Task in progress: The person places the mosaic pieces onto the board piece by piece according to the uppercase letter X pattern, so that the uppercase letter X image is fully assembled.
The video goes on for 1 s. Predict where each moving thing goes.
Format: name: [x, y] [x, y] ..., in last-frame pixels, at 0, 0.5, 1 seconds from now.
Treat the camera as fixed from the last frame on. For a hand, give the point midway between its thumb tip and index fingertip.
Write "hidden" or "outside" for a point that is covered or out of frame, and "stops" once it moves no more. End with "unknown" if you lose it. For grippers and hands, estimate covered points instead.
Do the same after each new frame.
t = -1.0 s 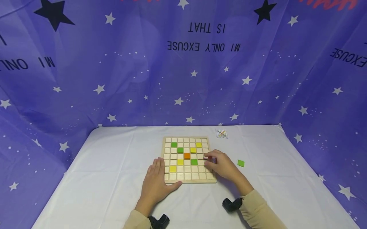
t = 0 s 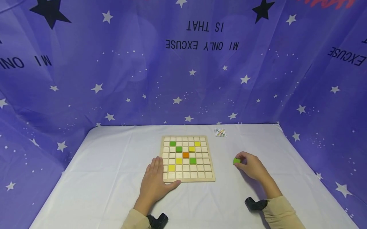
green square mosaic tile: [237, 161] [211, 163] hidden
right hand: [235, 163] [210, 164] unknown

